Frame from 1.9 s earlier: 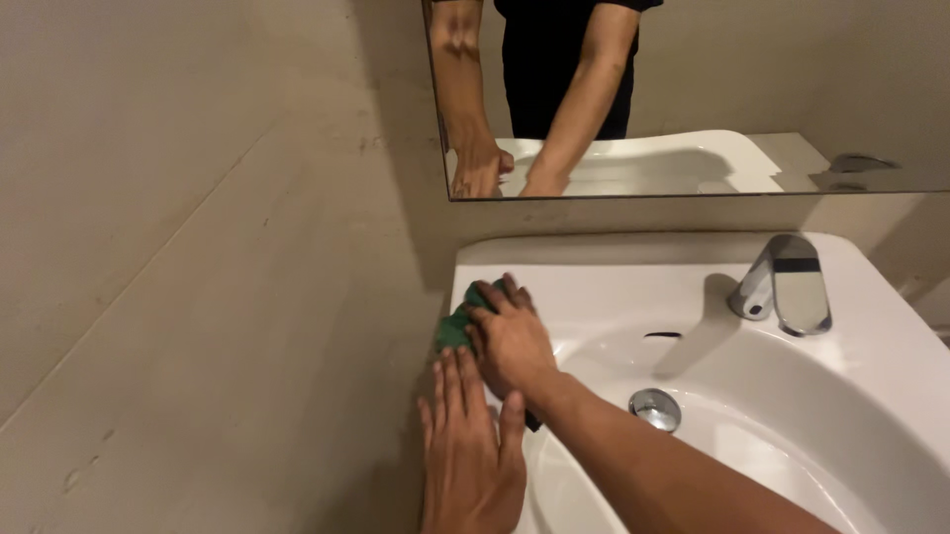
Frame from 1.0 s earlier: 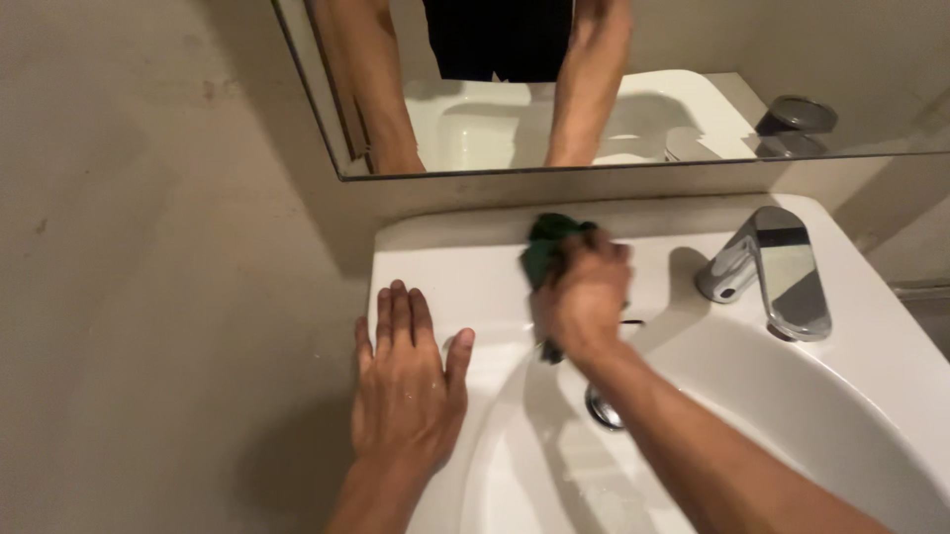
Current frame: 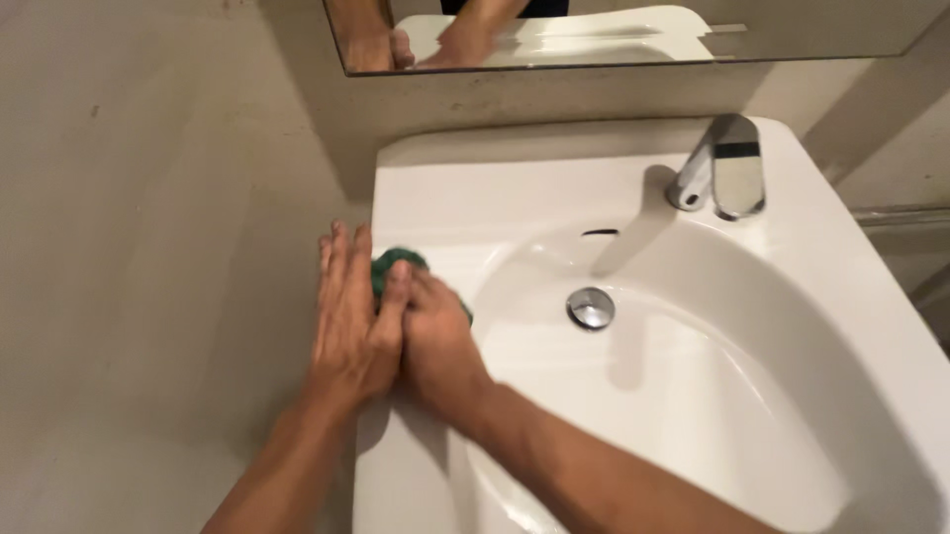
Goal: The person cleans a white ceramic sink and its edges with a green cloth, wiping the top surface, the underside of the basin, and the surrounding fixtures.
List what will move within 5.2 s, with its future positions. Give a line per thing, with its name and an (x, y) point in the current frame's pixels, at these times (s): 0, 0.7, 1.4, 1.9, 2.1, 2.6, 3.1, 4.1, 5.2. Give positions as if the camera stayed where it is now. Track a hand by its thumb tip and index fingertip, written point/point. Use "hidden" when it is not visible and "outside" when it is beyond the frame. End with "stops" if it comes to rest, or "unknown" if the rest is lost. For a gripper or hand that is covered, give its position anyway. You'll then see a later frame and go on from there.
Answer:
green cloth: (402, 273) (487, 187) (513, 229) (475, 399) outside outside (859, 335) (838, 323) (452, 398)
left hand: (399, 269)/(359, 227) (464, 259)/(427, 221) (446, 239)/(425, 223) (436, 340)/(427, 304) (513, 461)/(474, 391) outside/(733, 481) (904, 458)/(821, 401) (872, 430)/(787, 374) (408, 359)/(411, 308)
right hand: (375, 342)/(371, 309) (493, 204)/(509, 189) (498, 264)/(523, 211) (450, 434)/(469, 408) outside outside (845, 397)/(846, 314) (853, 377)/(825, 335) (435, 412)/(471, 395)

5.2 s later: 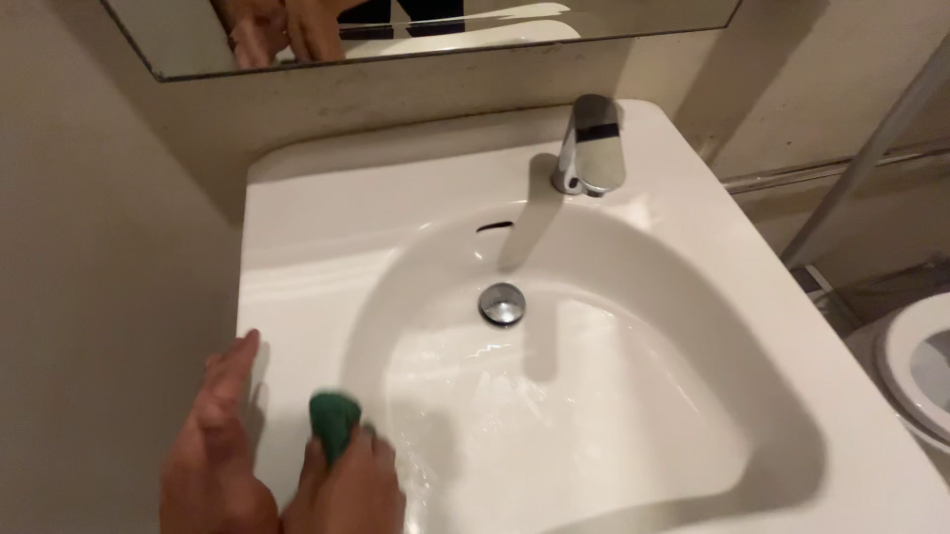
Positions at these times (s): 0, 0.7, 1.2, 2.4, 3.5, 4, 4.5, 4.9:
green cloth: (335, 423) (453, 215) (374, 323) (724, 362) (630, 218) (823, 426) outside outside
left hand: (210, 393)/(256, 333) (345, 233)/(345, 217) (331, 210)/(358, 220) (708, 378)/(655, 335) (678, 343)/(630, 311) (741, 434)/(669, 393) outside/(471, 498) outside/(298, 487)
right hand: (313, 442)/(359, 417) (448, 210)/(506, 231) (341, 339)/(390, 316) (743, 368)/(718, 350) (653, 244)/(644, 181) (850, 489)/(826, 451) outside outside

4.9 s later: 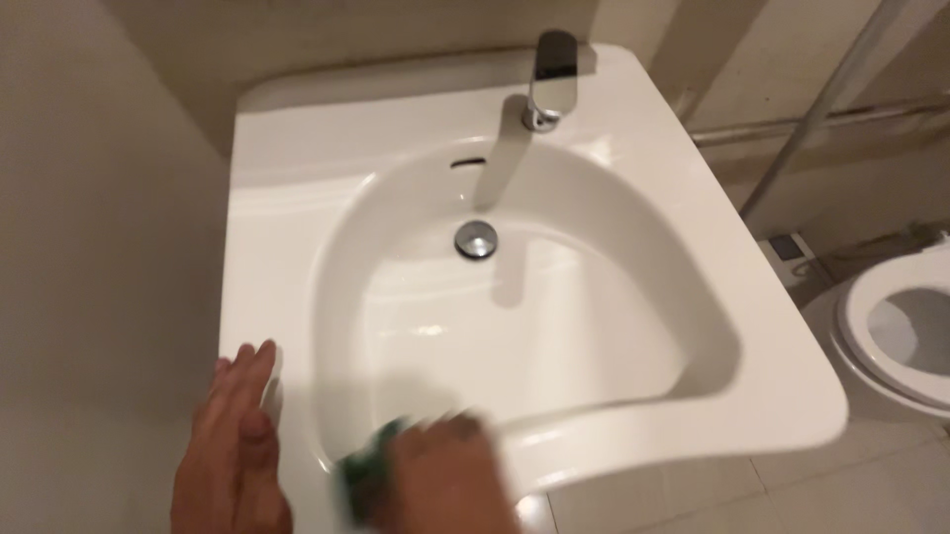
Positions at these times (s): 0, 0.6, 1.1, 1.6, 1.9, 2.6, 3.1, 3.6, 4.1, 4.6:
green cloth: (371, 469) (325, 224) (402, 159) (339, 162) (366, 133) (269, 180) (305, 455) (721, 429) (729, 219) (720, 202)
left hand: (255, 407)/(265, 360) (224, 223)/(249, 217) (270, 206)/(259, 191) (277, 201)/(234, 171) (286, 213)/(215, 167) (268, 196)/(196, 154) (253, 339)/(233, 296) (658, 439)/(606, 359) (796, 337)/(722, 278) (748, 280)/(678, 229)
right hand: (392, 505)/(412, 454) (302, 231)/(342, 206) (348, 164)/(350, 134) (285, 200)/(283, 190) (340, 158)/(353, 128) (273, 213)/(259, 170) (272, 524)/(275, 511) (719, 487)/(719, 422) (723, 255)/(725, 208) (721, 243)/(718, 194)

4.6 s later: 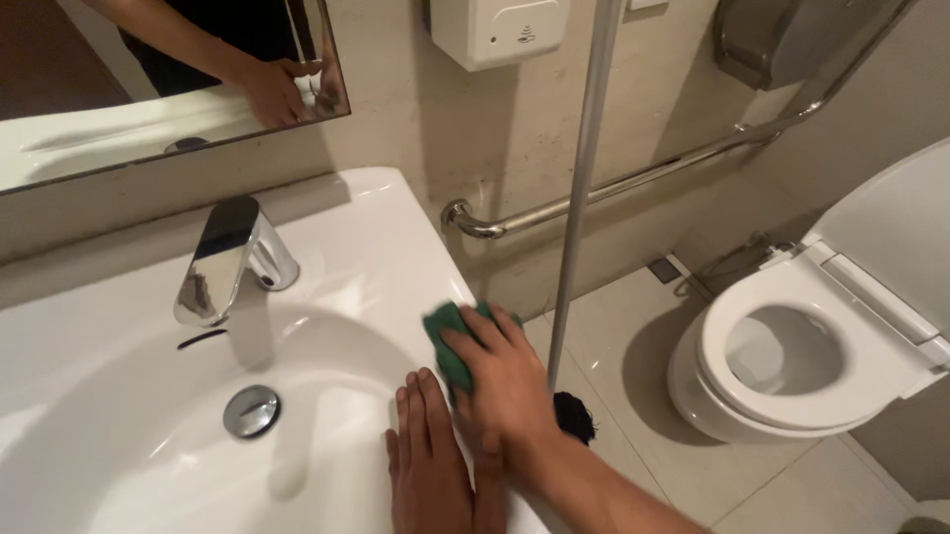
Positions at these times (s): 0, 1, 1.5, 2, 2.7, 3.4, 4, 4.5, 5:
green cloth: (456, 340) (464, 410) outside outside (22, 321) outside outside outside outside
left hand: (493, 431)/(421, 377) (460, 526)/(403, 461) outside outside outside outside outside outside outside
right hand: (465, 388)/(449, 333) (478, 456)/(454, 403) outside outside (22, 348)/(15, 313) outside outside outside outside

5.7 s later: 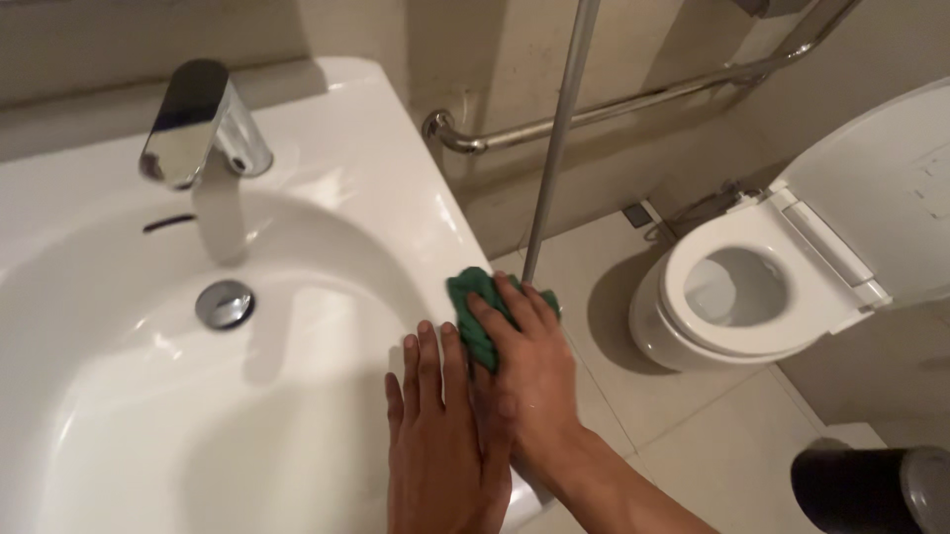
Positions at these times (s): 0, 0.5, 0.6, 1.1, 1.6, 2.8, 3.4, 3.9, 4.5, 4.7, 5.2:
green cloth: (482, 309) (402, 169) (381, 149) (322, 134) (419, 182) (429, 448) outside outside outside outside outside
left hand: (506, 392)/(441, 330) (447, 252)/(391, 220) (445, 254)/(385, 217) (411, 222)/(344, 180) (424, 201)/(368, 171) (422, 522)/(347, 433) outside outside outside outside outside
right hand: (483, 355)/(476, 295) (397, 205)/(391, 163) (386, 183)/(372, 141) (329, 171)/(314, 132) (403, 215)/(410, 157) (431, 507)/(404, 431) outside outside outside outside outside

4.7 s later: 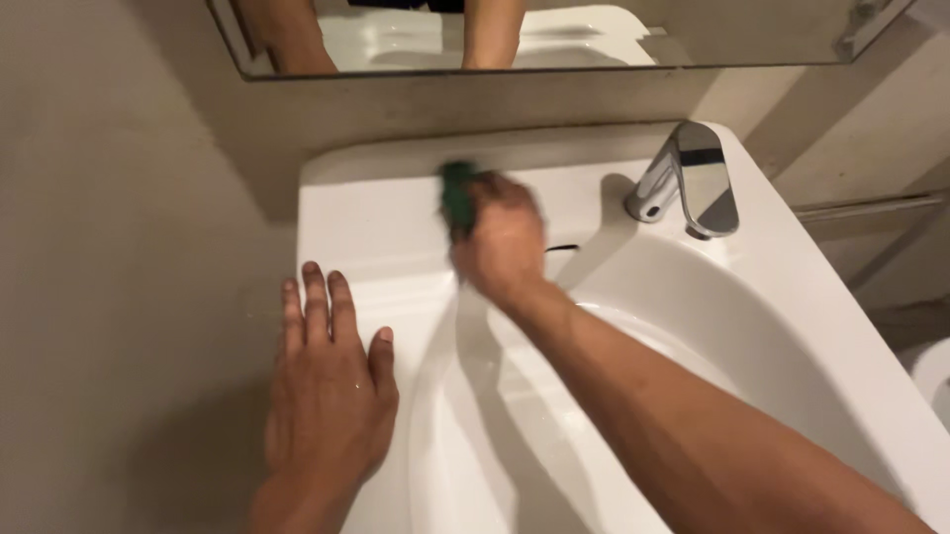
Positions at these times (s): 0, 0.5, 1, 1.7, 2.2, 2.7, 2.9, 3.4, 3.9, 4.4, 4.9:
green cloth: (462, 202) (470, 193) (453, 184) (506, 166) (469, 171) (416, 187) (372, 259) outside outside (917, 403) (789, 228)
left hand: (386, 329)/(334, 271) (387, 327)/(334, 272) (382, 316)/(328, 264) (395, 265)/(338, 206) (392, 252)/(343, 194) (377, 230)/(328, 190) (351, 238)/(323, 209) outside outside outside/(871, 449) (885, 329)/(796, 275)
right hand: (448, 223)/(452, 186) (462, 219)/(476, 178) (447, 210)/(454, 173) (482, 191)/(500, 169) (463, 206)/(469, 164) (403, 213)/(407, 177) (362, 300)/(348, 249) outside outside (906, 447)/(918, 381) (781, 260)/(785, 214)

